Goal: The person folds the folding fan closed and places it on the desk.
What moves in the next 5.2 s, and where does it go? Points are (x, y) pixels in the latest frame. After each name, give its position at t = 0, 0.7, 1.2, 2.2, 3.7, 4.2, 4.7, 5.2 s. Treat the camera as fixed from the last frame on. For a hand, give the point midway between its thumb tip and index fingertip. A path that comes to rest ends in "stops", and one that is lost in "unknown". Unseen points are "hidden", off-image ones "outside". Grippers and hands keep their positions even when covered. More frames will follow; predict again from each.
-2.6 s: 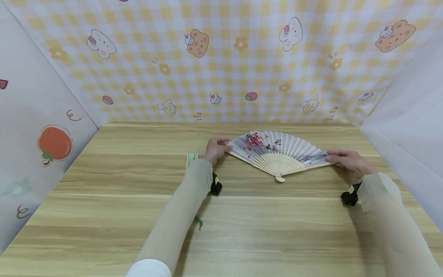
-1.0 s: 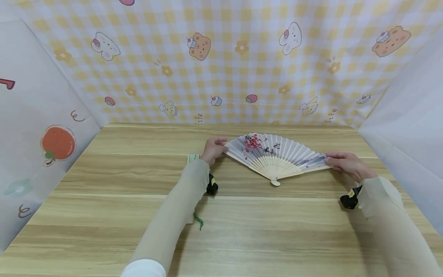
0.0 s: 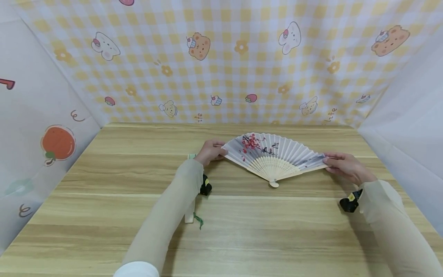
white folding fan with red blossoms: (273, 155) (272, 155) (270, 153) (266, 150) (248, 140) (246, 141) (244, 139) (242, 144)
left hand: (225, 149) (222, 152) (219, 155) (211, 155) (188, 147) (185, 146) (179, 146) (180, 147)
right hand: (321, 158) (322, 155) (325, 155) (320, 152) (309, 147) (306, 147) (304, 145) (300, 143)

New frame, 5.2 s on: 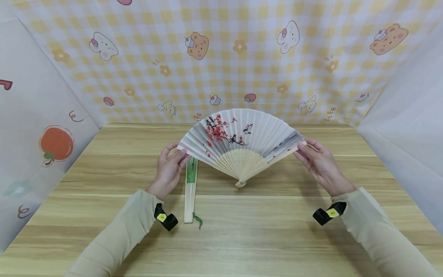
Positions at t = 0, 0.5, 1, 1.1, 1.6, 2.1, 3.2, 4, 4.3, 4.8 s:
white folding fan with red blossoms: (241, 144) (241, 148) (240, 151) (240, 151) (242, 154) (243, 156) (244, 162) (244, 166) (244, 169) (244, 172)
left hand: (178, 147) (181, 147) (184, 145) (185, 145) (190, 142) (195, 142) (206, 140) (212, 140) (214, 141) (218, 142)
right hand: (299, 142) (296, 142) (292, 142) (291, 141) (289, 139) (286, 138) (279, 137) (272, 138) (269, 138) (265, 141)

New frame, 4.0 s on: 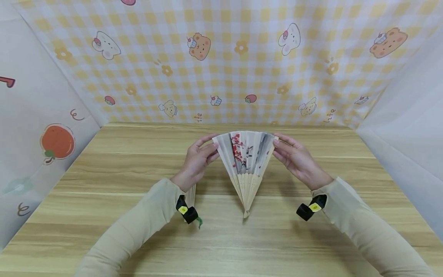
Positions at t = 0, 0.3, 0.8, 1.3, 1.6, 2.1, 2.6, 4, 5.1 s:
white folding fan with red blossoms: (245, 166) (245, 168) (245, 172) (243, 173) (242, 174) (239, 175) (239, 175) (235, 181) (235, 182)
left hand: (213, 140) (216, 140) (219, 142) (220, 143) (221, 142) (223, 141) (227, 142) (231, 145) (234, 146)
right hand: (273, 138) (270, 139) (266, 142) (262, 143) (260, 144) (256, 144) (254, 144) (247, 146) (245, 146)

